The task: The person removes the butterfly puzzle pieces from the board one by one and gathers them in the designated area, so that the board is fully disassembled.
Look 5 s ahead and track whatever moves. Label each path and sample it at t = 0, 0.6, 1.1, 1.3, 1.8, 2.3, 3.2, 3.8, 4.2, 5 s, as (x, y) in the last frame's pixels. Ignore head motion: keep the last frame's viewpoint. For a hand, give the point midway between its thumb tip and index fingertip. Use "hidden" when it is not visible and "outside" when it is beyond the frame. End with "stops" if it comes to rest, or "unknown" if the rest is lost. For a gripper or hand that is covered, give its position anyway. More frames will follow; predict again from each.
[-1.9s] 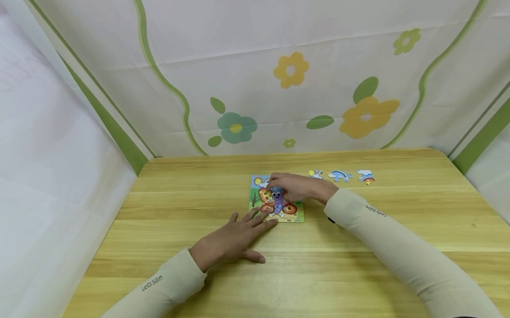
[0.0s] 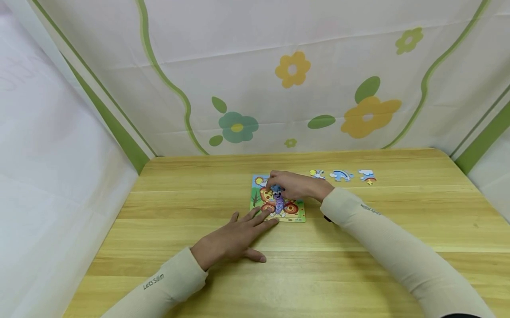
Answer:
purple butterfly head puzzle piece: (278, 193) (278, 192) (287, 189) (300, 187) (336, 185) (347, 193) stops
right hand: (273, 194) (274, 194) (285, 186) (298, 182) (336, 180) (346, 189) (339, 185) (297, 191) (287, 196) (286, 199)

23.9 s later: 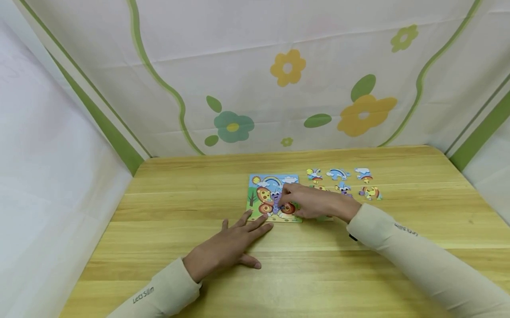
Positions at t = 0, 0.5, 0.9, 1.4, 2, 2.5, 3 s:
orange wing corner puzzle piece: (291, 210) (291, 210) (290, 209) (289, 208) (317, 203) (361, 202) hidden
right hand: (287, 214) (287, 216) (285, 215) (286, 213) (315, 206) (358, 206) unknown

